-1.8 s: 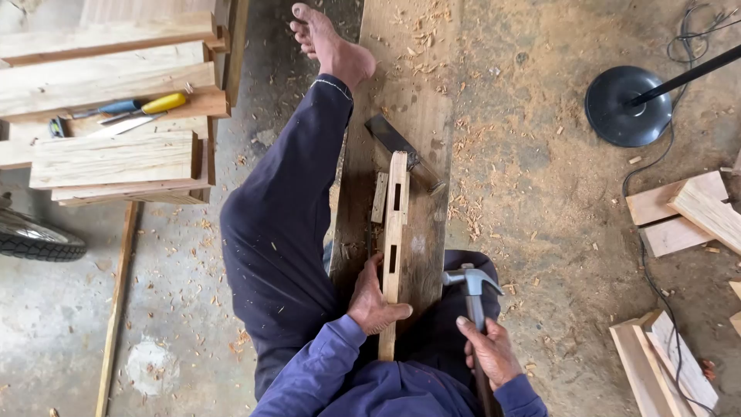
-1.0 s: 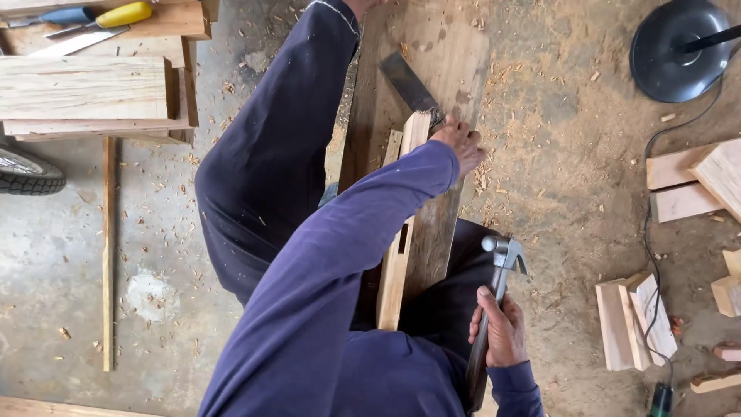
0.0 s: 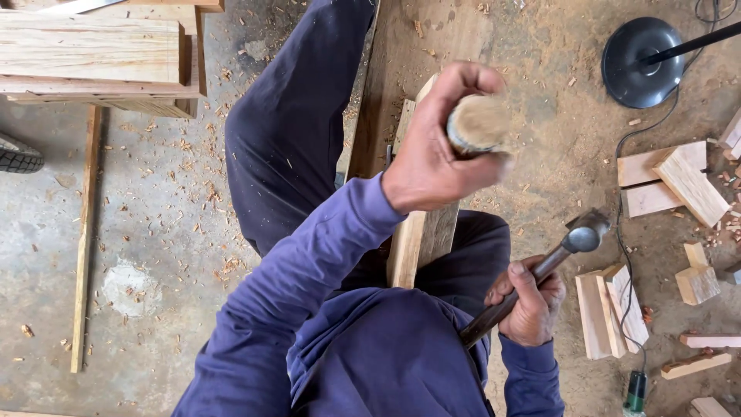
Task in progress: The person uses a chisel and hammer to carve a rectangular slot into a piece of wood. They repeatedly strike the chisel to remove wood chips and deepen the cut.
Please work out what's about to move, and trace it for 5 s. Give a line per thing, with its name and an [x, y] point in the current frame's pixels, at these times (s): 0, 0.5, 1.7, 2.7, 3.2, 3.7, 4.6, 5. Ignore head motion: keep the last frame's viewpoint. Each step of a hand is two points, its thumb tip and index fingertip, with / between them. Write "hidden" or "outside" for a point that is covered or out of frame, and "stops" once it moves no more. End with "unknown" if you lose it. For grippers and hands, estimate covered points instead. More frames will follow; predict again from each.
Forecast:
claw hammer: [546, 265] [533, 266] [557, 248] [506, 216] [490, 217] [556, 224] [473, 212] [476, 207]
wide chisel with pale wooden handle: [475, 125] [431, 171] [422, 179] [430, 141] [419, 170] [407, 174] [407, 165] [401, 173]
left hand: [503, 161]/[497, 89] [479, 196]/[458, 178] [460, 189]/[445, 175] [459, 169]/[452, 151] [453, 192]/[448, 171] [445, 197]/[433, 176] [448, 197]/[440, 163] [441, 201]/[431, 179]
right hand: [517, 265]/[521, 269] [496, 272]/[505, 273] [541, 282]/[585, 234] [504, 257]/[515, 204] [494, 255]/[500, 202] [536, 250]/[553, 190] [478, 256]/[476, 201] [489, 249]/[487, 193]

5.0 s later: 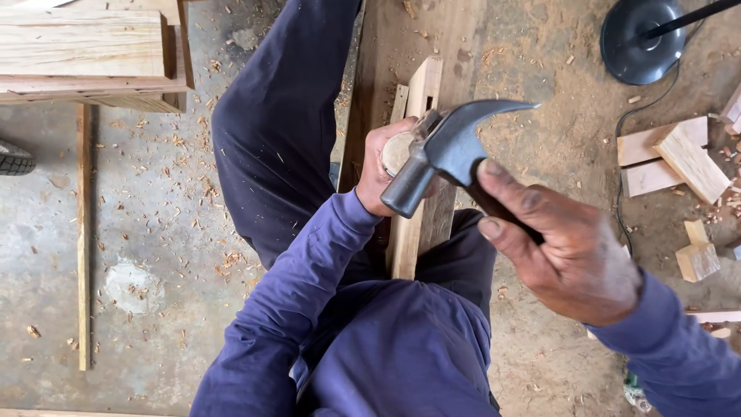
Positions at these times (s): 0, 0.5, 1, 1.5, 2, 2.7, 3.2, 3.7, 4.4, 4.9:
claw hammer: [477, 188] [457, 196] [596, 209] [471, 185] [496, 215] [549, 210] [519, 211] [506, 210] [481, 225] [479, 208]
wide chisel with pale wooden handle: [396, 154] [413, 157] [430, 161] [420, 156] [428, 256] [401, 183] [400, 181] [402, 181] [403, 180] [421, 176]
left hand: [438, 183]/[427, 160] [444, 193]/[437, 129] [458, 186]/[449, 166] [457, 193]/[461, 155] [454, 273]/[447, 257] [448, 203]/[431, 187] [438, 201]/[428, 185] [443, 205]/[430, 183] [437, 221]/[442, 172] [469, 211]/[471, 155]
right hand: [490, 231]/[488, 173] [474, 251]/[456, 188] [542, 236]/[537, 164] [494, 230]/[490, 172] [493, 252]/[498, 199] [541, 246]/[577, 188] [511, 247]/[531, 190] [503, 245]/[519, 188] [483, 276]/[477, 213] [512, 253]/[508, 225]

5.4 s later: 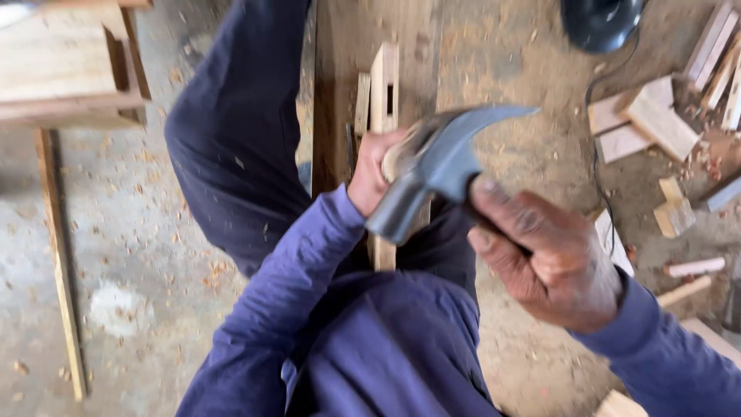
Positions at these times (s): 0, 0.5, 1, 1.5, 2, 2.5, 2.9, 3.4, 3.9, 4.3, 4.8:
claw hammer: [469, 197] [457, 190] [478, 190] [428, 182] [478, 178] [529, 191] [521, 195] [503, 193] [508, 198] [457, 198] [537, 235]
wide chisel with pale wooden handle: [396, 161] [395, 151] [378, 164] [388, 173] [392, 151] [390, 163] [390, 138] [378, 171] [407, 180] [394, 169] [387, 149]
left hand: [430, 189]/[437, 144] [431, 182]/[424, 150] [413, 183]/[407, 155] [425, 194]/[425, 160] [430, 184]/[422, 131] [425, 178]/[414, 164] [433, 162]/[422, 142] [420, 187]/[407, 173] [432, 204]/[431, 177] [430, 198]/[426, 163] [438, 190]/[407, 119]
right hand: [472, 239]/[463, 185] [469, 226]/[471, 172] [476, 227]/[480, 161] [455, 225]/[437, 172] [473, 232]/[474, 168] [520, 231]/[551, 163] [512, 229]/[537, 160] [498, 226]/[519, 166] [497, 228]/[521, 162] [466, 240]/[471, 189] [527, 256]/[561, 202]

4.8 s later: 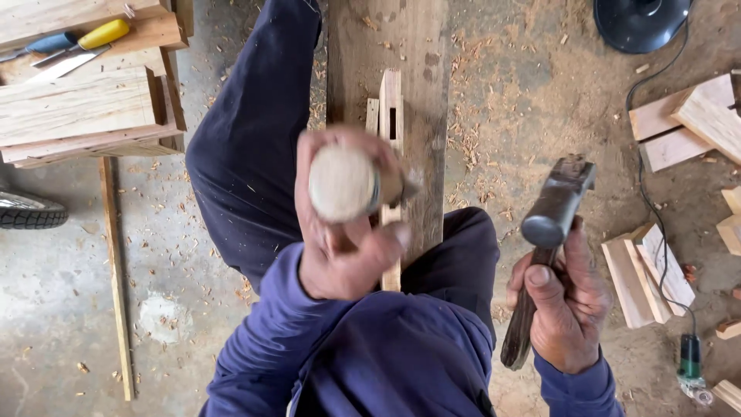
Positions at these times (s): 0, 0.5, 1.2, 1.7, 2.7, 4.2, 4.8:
claw hammer: [544, 253] [531, 255] [525, 246] [552, 227] [437, 203] [519, 216] [462, 201]
wide chisel with pale wooden handle: [347, 183] [402, 137] [438, 160] [445, 175] [398, 162] [426, 177] [426, 193]
left hand: [404, 220]/[365, 154] [454, 154]/[433, 121] [470, 181]/[462, 153] [457, 201]/[465, 163] [431, 201]/[442, 157] [439, 198]/[448, 168] [445, 213]/[444, 181]
right hand: [534, 275]/[569, 217] [522, 277]/[564, 228] [517, 270]/[554, 217] [535, 255]/[577, 210] [456, 246]/[451, 204] [509, 255]/[529, 199] [482, 237]/[486, 187]

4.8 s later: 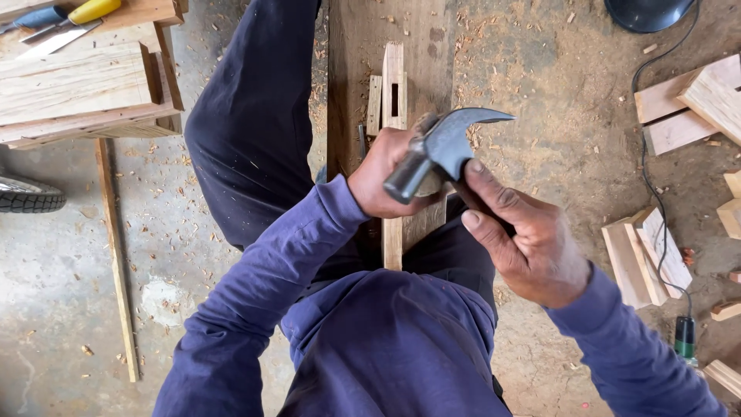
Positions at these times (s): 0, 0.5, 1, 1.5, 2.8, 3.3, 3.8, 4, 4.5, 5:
claw hammer: [461, 182] [451, 196] [478, 208] [535, 219] [596, 210] [473, 180] [468, 192] [536, 236] [527, 266] [530, 268]
wide chisel with pale wooden handle: [426, 176] [409, 188] [412, 120] [435, 144] [440, 203] [421, 148] [410, 173] [415, 243] [495, 65] [422, 39]
left hand: [445, 197]/[444, 164] [427, 215]/[444, 170] [435, 146]/[434, 117] [468, 164]/[457, 136] [442, 220]/[458, 186] [444, 180]/[454, 129] [440, 202]/[442, 167] [437, 279]/[446, 254] [519, 127]/[543, 124] [422, 77]/[449, 73]
right hand: [482, 219]/[485, 167] [471, 231]/[461, 181] [477, 248]/[481, 195] [523, 256]/[553, 198] [560, 240]/[614, 166] [476, 218]/[481, 166] [478, 236]/[475, 182] [520, 266]/[547, 209] [519, 260]/[516, 271] [517, 249]/[509, 260]

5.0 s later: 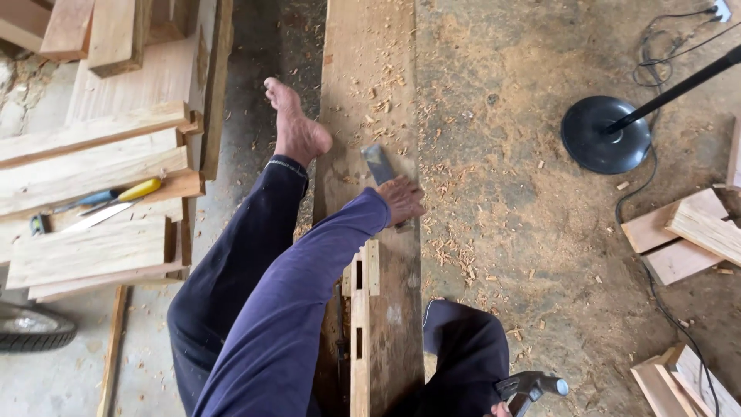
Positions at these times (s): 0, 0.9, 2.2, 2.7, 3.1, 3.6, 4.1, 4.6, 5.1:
claw hammer: [521, 400] [502, 391] outside outside [479, 411] outside outside outside outside
wide chisel with pale wooden handle: [389, 185] [366, 188] stops
narrow chisel with brown handle: [342, 345] [337, 298] [425, 382] [414, 354] [406, 364] [389, 260] [295, 266] [320, 299] [351, 362]
left hand: [393, 213]/[417, 209] [345, 326]/[338, 305] outside/[434, 388] [430, 369]/[418, 351] [401, 379]/[397, 358] [415, 270]/[397, 276] [319, 260]/[313, 271] [347, 295]/[333, 302] [370, 349]/[352, 352]
right hand: [504, 376]/[498, 390] [495, 374]/[494, 384] outside outside outside/[475, 414] outside outside outside outside

